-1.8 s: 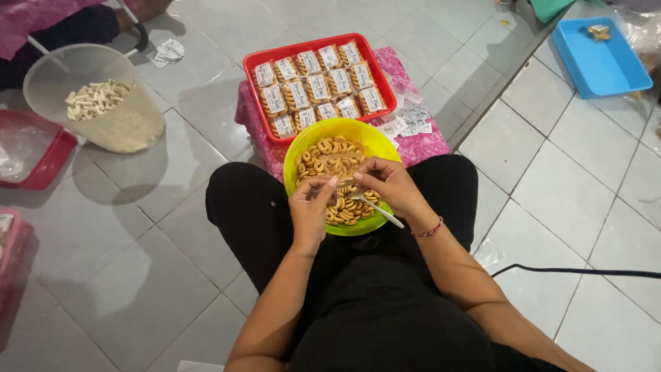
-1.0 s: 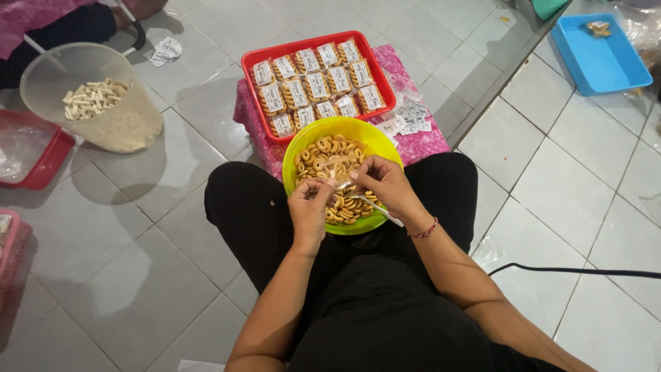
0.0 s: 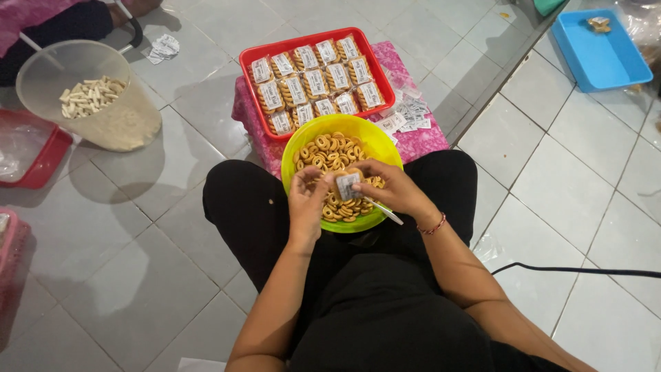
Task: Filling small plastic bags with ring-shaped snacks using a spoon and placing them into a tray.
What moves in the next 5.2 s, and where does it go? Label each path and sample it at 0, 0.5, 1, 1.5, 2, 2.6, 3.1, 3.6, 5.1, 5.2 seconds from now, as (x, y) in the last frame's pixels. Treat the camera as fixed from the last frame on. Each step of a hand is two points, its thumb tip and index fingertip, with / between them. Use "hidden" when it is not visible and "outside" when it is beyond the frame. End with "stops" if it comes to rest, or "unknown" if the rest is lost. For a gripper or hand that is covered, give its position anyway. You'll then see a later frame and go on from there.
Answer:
filled snack packet with white label: (349, 185) (350, 187) (346, 184) (351, 163) (293, 102) hidden hidden (300, 119) stops
small clear plastic bag: hidden hidden hidden hidden hidden hidden hidden hidden (379, 145) (357, 172)
left hand: (332, 173)/(317, 170) (348, 187)/(340, 174) (346, 183)/(334, 169) (343, 181)/(335, 169) (344, 192)/(344, 181) (345, 186)/(344, 179) (347, 192)/(344, 186) (352, 206)/(347, 200) (344, 176)/(335, 162) (343, 169)/(330, 157)
right hand: (354, 191)/(348, 169) (360, 180)/(356, 161) (355, 189)/(349, 154) (357, 168)/(360, 160) (304, 107)/(303, 84) (297, 113)/(291, 95) (291, 119)/(283, 110) (397, 80)/(409, 72) (385, 135)/(397, 120) (372, 160)/(378, 142)

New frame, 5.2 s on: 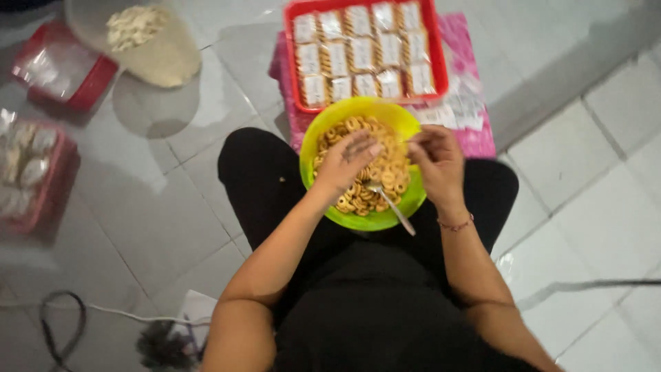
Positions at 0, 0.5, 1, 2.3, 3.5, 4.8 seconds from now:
small clear plastic bag: (390, 155) (363, 151) (369, 155) (369, 164) (334, 147) (330, 149)
metal spoon: (393, 207) (393, 207) (393, 207) (393, 207) (387, 181) (393, 163)
left hand: (375, 150)/(365, 130) (367, 161)/(368, 152) (365, 165)/(372, 167) (375, 174)/(375, 161) (331, 160)/(335, 151) (325, 167)/(329, 157)
right hand: (410, 146)/(423, 126) (387, 155)/(397, 143) (375, 155)/(383, 129) (376, 168)/(378, 164) (400, 207)/(397, 194) (410, 160)/(408, 159)

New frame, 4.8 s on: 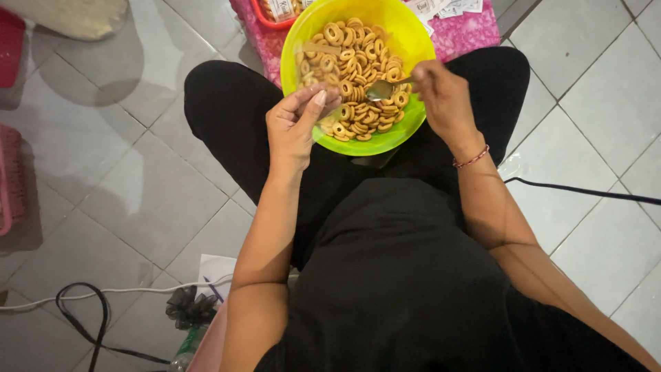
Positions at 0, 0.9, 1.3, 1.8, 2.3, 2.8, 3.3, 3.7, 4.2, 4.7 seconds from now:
small clear plastic bag: (320, 77) (324, 86) (351, 99) (354, 99) (350, 93) (361, 73) (354, 76) stops
metal spoon: (397, 84) (405, 82) (444, 66) (412, 83) (398, 78) (401, 84) (402, 85) (399, 78) (396, 87) (396, 83)
ring-shaped snack: hidden (365, 89) (382, 72) (355, 102) (343, 94) (337, 92) (332, 91) (327, 89) (323, 96) (320, 98)
left hand: (319, 100)/(321, 89) (324, 106)/(327, 95) (345, 121)/(346, 112) (349, 126)/(352, 119) (311, 94)/(334, 83) (318, 100)/(332, 68) (309, 93)/(322, 76) (304, 91)/(318, 76) stops
right hand: (416, 75)/(413, 75) (454, 58)/(439, 66) (518, 34)/(494, 45) (464, 54)/(451, 58) (455, 60)/(432, 62) (448, 99)/(424, 87) (458, 105)/(431, 89) (464, 101)/(439, 86) (457, 110)/(430, 96) (465, 109)/(434, 94)

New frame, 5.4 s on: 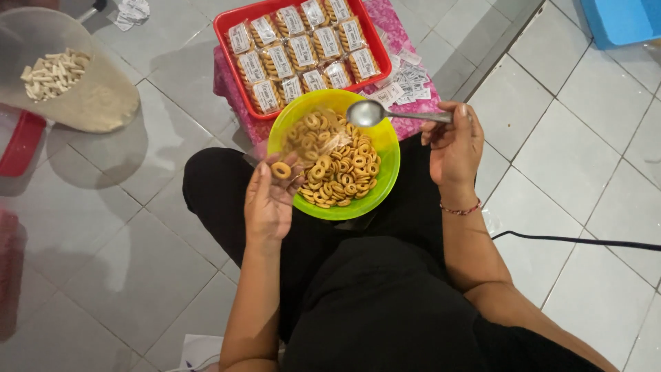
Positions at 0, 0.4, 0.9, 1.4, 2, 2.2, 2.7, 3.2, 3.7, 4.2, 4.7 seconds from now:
small clear plastic bag: (299, 151) (243, 149) (252, 147) (255, 144) (256, 143) (258, 140) (271, 142) (302, 152) (316, 162) (323, 158) (323, 158)
metal spoon: (398, 115) (392, 102) (374, 104) (368, 126) (351, 147) (352, 149) (357, 146) (411, 117) (363, 145) (349, 140) (350, 148)
ring-shaped snack: (281, 169) (236, 176) (245, 176) (247, 172) (249, 171) (250, 171) (258, 171) (284, 175) (304, 180) stops
ring-shaped snack: hidden hidden hidden hidden hidden hidden (324, 156) (354, 116) (317, 156) (309, 167) (306, 167)
left hand: (261, 169)/(273, 155) (218, 181)/(223, 161) (228, 179)/(236, 161) (229, 176)/(238, 157) (230, 174)/(240, 157) (232, 173)/(243, 157) (239, 173)/(248, 155) (266, 174)/(278, 158) (286, 177)/(300, 164) (282, 178)/(294, 165) (287, 179)/(298, 165)
right hand: (467, 108)/(445, 106) (455, 89)/(430, 94) (413, 92)/(399, 97) (397, 113)/(390, 119) (375, 127)/(368, 135) (377, 128)/(371, 137) (391, 123)/(380, 133) (479, 94)/(454, 109) (398, 124)/(388, 139) (411, 152)/(392, 143) (410, 151)/(400, 146)

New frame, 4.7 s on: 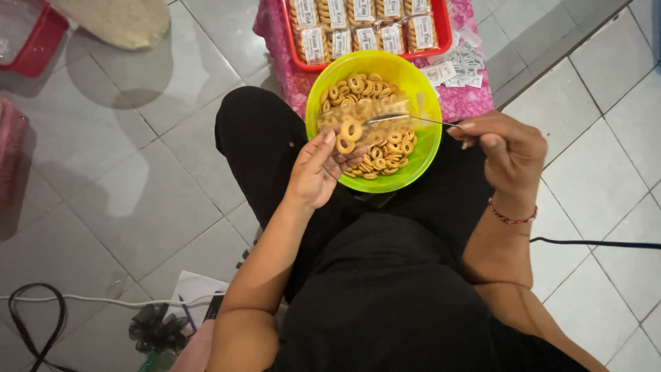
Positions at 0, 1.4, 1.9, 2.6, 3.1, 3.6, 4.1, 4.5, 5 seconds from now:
small clear plastic bag: (372, 124) (375, 129) (375, 133) (372, 132) (372, 135) (371, 135) (366, 132) (329, 114) (335, 120)
metal spoon: (411, 118) (409, 129) (404, 131) (399, 129) (400, 129) (400, 132) (428, 111) (479, 90) (423, 112)
ring-shaped snack: (345, 144) (348, 150) (348, 152) (346, 152) (345, 153) (345, 151) (342, 149) (310, 140) (312, 143)
ring-shaped snack: (351, 130) (344, 135) (338, 136) (335, 135) (333, 135) (332, 134) (327, 132) (290, 124) (294, 125)
left hand: (329, 139)/(342, 126) (340, 144)/(346, 138) (337, 144)/(343, 141) (339, 145)/(343, 140) (336, 146)/(342, 138) (337, 144)/(345, 132) (332, 142)/(341, 130) (297, 135)/(301, 119) (300, 136)/(310, 122)
right hand: (482, 134)/(467, 127) (479, 144)/(455, 139) (462, 148)/(445, 142) (465, 147)/(443, 139) (468, 148)/(445, 139) (469, 151)/(443, 141) (522, 128)/(487, 119) (576, 93)/(538, 93) (463, 99)/(445, 107)

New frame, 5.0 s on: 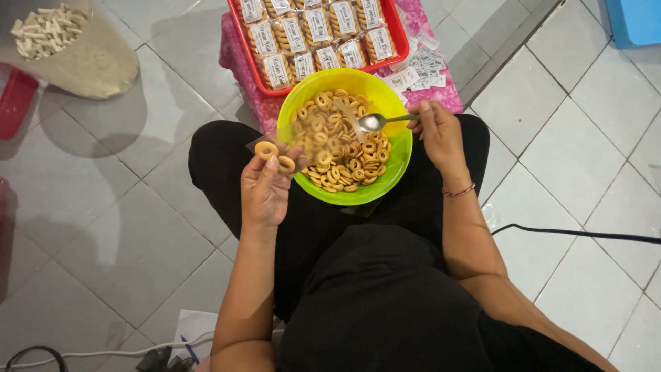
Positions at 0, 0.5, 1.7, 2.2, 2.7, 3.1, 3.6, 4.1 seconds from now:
small clear plastic bag: (305, 139) (306, 135) hidden hidden hidden (333, 30) (338, 1) outside
metal spoon: (390, 120) (381, 122) (341, 110) (345, 114) (344, 118) (385, 80) outside outside
ring-shaped snack: (285, 164) (283, 162) hidden hidden hidden (317, 60) hidden hidden
ring-shaped snack: (265, 150) (264, 148) hidden hidden hidden (299, 44) (311, 20) (312, 13)
ring-shaped snack: hidden hidden hidden hidden (334, 135) (362, 105) (407, 20) outside
right hand: (425, 103)/(410, 112) (408, 112)/(397, 119) (352, 96)/(349, 93) (348, 90)/(354, 97) (356, 83)/(356, 96) (408, 36)/(403, 52) outside outside

